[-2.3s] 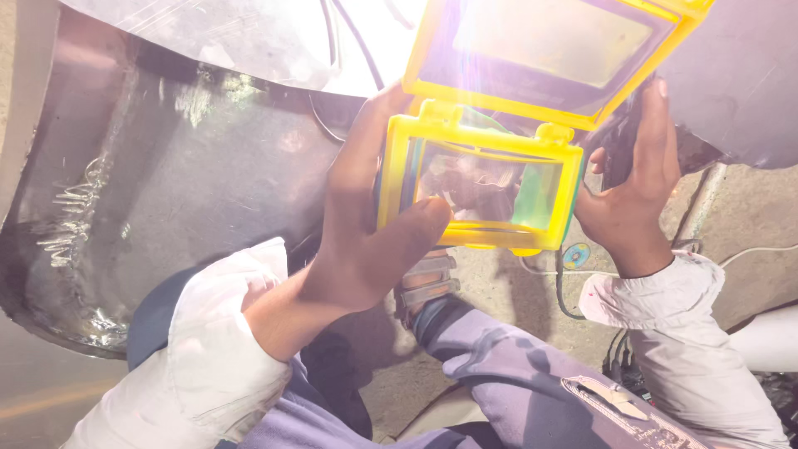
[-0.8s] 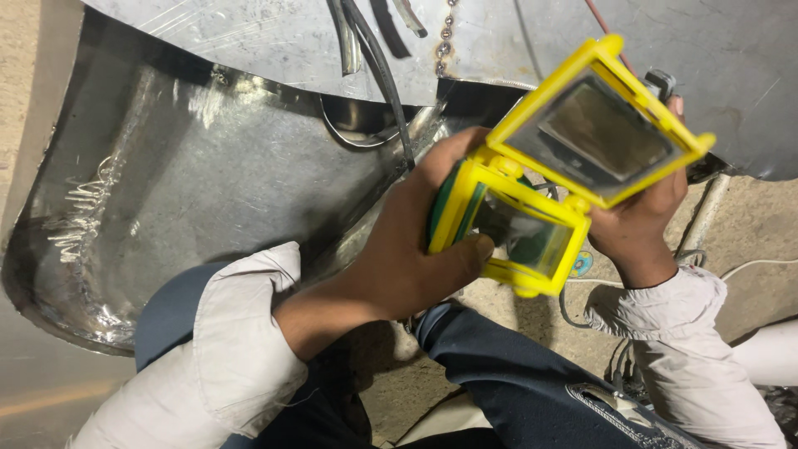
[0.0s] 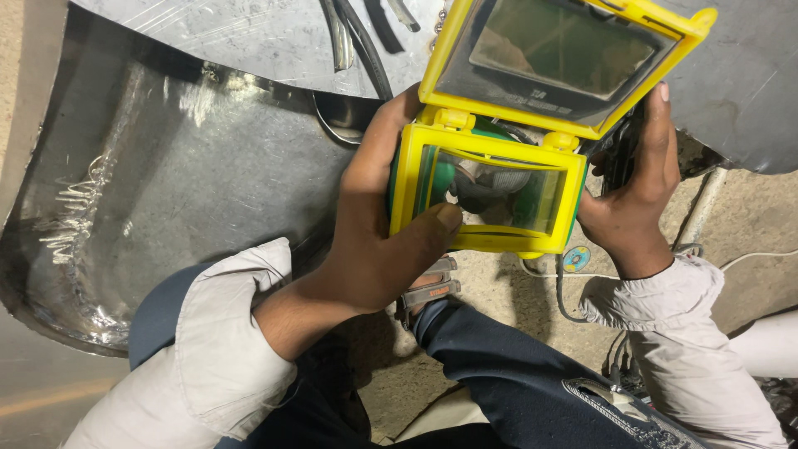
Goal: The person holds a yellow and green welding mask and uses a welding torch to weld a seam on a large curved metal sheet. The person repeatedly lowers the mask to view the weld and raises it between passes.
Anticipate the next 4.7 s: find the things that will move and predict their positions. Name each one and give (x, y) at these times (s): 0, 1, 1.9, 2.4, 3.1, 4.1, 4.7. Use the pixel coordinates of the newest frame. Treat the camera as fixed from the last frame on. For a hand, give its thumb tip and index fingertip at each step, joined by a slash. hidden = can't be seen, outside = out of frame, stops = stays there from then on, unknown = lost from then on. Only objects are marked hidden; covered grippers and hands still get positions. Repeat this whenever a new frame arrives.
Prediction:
left hand: (458, 207)/(440, 96) (449, 204)/(433, 84) (450, 199)/(432, 81) (456, 204)/(437, 85) (464, 199)/(438, 76) (450, 211)/(437, 92) (466, 205)/(446, 77)

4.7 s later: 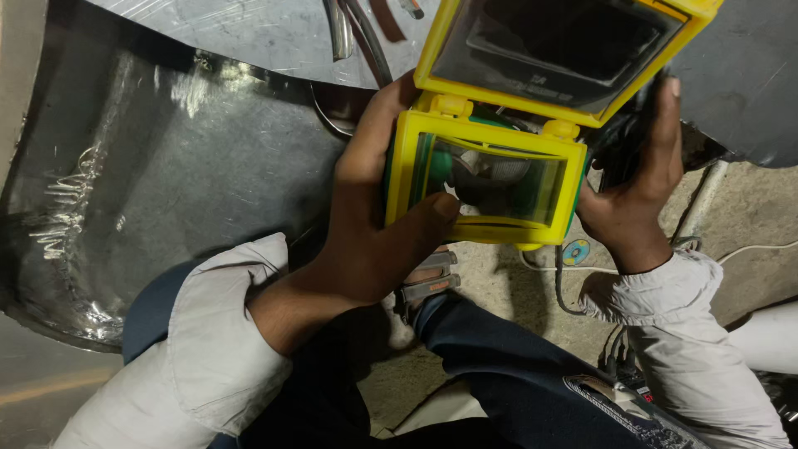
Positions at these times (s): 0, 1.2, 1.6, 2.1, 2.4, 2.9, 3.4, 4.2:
black welding torch (electrode holder): (628, 132) (616, 133) (627, 132) (620, 132) (621, 132) (627, 132) (619, 132) (612, 149)
left hand: (464, 197)/(443, 68) (460, 193)/(436, 68) (459, 189)/(436, 67) (454, 200)/(432, 78) (459, 194)/(436, 66) (466, 184)/(437, 60) (447, 199)/(423, 78) (464, 180)/(441, 46)
right hand: (559, 155)/(670, 91) (549, 160)/(650, 86) (561, 156)/(666, 93) (551, 151)/(663, 69) (551, 158)/(654, 82) (562, 157)/(667, 90) (553, 154)/(653, 82) (656, 134)/(663, 66)

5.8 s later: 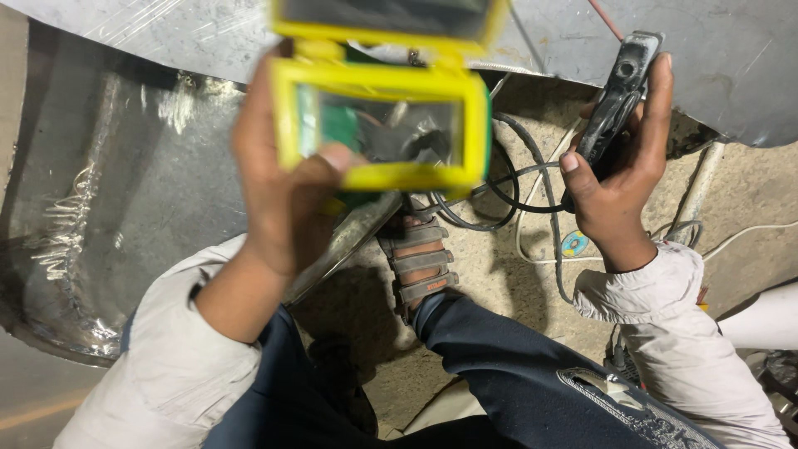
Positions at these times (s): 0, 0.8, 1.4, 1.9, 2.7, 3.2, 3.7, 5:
yellow and green welding mask: (382, 80) (452, 120) (453, 119) (456, 123) (458, 121) (463, 125) (463, 122) (461, 116)
left hand: outside (535, 66)/outside (467, 135)/outside (455, 155)/(423, 25) (499, 119)/outside (460, 156)/(430, 24) (466, 154)/(430, 14) (419, 187)/(404, 75)
right hand: (568, 152)/(665, 78) (559, 148)/(653, 60) (559, 145)/(651, 65) (563, 140)/(666, 54) (561, 145)/(651, 63) (560, 139)/(659, 53) (555, 144)/(647, 55) (554, 142)/(650, 48)

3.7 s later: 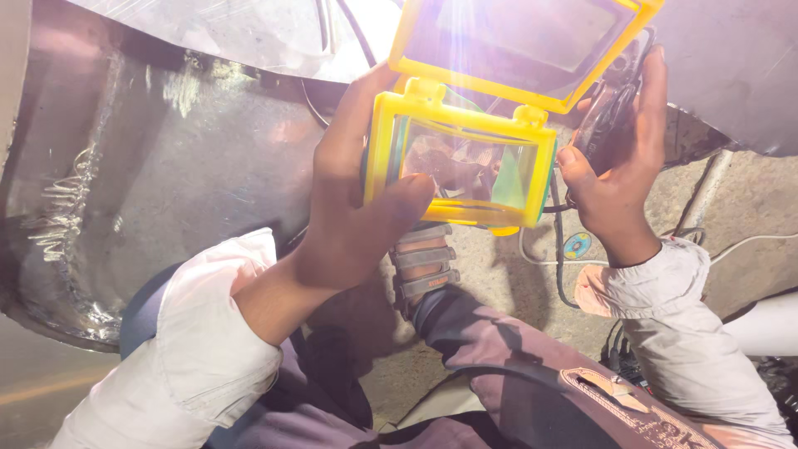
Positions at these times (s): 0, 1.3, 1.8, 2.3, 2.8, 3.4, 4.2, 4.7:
yellow and green welding mask: (474, 117) (470, 111) (469, 110) (477, 113) (475, 111) (471, 111) (472, 111) (498, 117)
black welding torch (electrode holder): (611, 107) (610, 106) (607, 106) (626, 106) (613, 106) (613, 104) (608, 105) (653, 98)
left hand: (478, 149)/(444, 6) (425, 182)/(414, 68) (428, 172)/(417, 54) (486, 144)/outside (427, 184)/(411, 68) (490, 132)/outside (426, 184)/(412, 70) (464, 172)/(442, 28)
right hand: (561, 145)/(657, 59) (560, 142)/(661, 52) (554, 138)/(658, 45) (577, 145)/(687, 64) (557, 133)/(668, 28) (572, 150)/(671, 69) (556, 129)/(667, 25) (577, 132)/(700, 23)

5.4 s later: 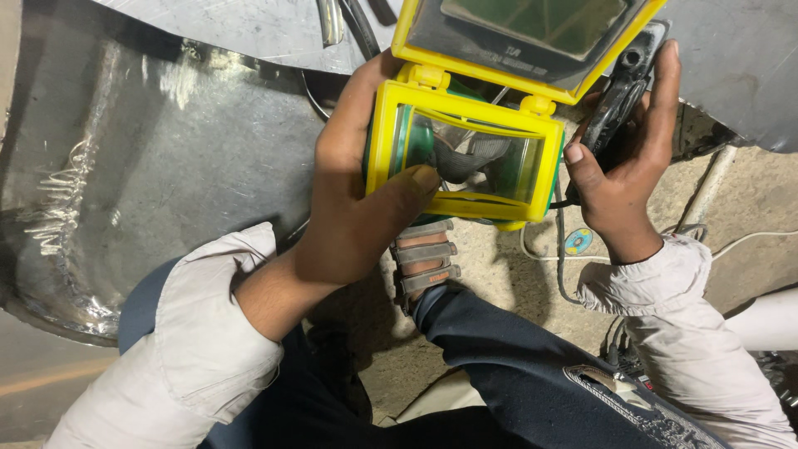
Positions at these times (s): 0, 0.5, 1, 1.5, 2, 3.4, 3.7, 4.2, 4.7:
yellow and green welding mask: (480, 106) (476, 104) (472, 103) (487, 127) (523, 195) (524, 182) (512, 165) (492, 128) (491, 130)
black welding torch (electrode holder): (618, 99) (611, 99) (600, 97) (620, 106) (624, 64) (622, 60) (617, 59) (601, 127) (596, 129)
right hand: (570, 137)/(678, 44) (559, 130)/(661, 32) (553, 136)/(642, 40) (578, 137)/(679, 65) (547, 147)/(639, 82) (543, 134)/(654, 54) (557, 139)/(647, 58) (557, 142)/(640, 48) (542, 135)/(613, 53)

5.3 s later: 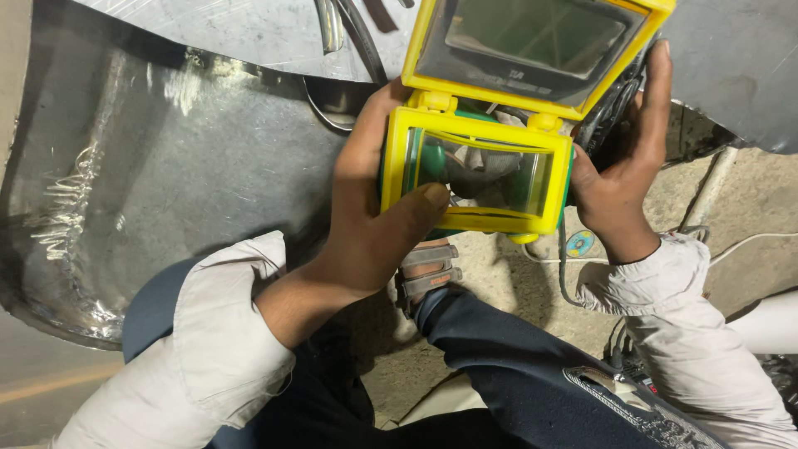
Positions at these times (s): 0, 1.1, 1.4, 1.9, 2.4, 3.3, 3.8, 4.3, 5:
yellow and green welding mask: (487, 127) (480, 121) (481, 124) (529, 201) (526, 188) (505, 142) (517, 172) (497, 145) (489, 138)
black welding torch (electrode holder): (612, 107) (589, 135) (603, 125) (645, 73) (616, 53) (618, 135) (642, 58) (608, 136) (604, 130)
left hand: (530, 115)/outside (495, 137)/outside (496, 132)/outside (532, 238)/(563, 73) (517, 231)/(533, 78) (454, 202)/(438, 48) (539, 210)/(557, 14) (467, 197)/(450, 44) (475, 174)/outside
right hand: (566, 147)/(661, 57) (627, 99)/(588, 65) (641, 121)/(663, 32) (581, 131)/(681, 67) (552, 150)/(647, 55) (572, 135)/(620, 51) (572, 135)/(671, 55) (570, 146)/(618, 62) (566, 140)/(619, 48)

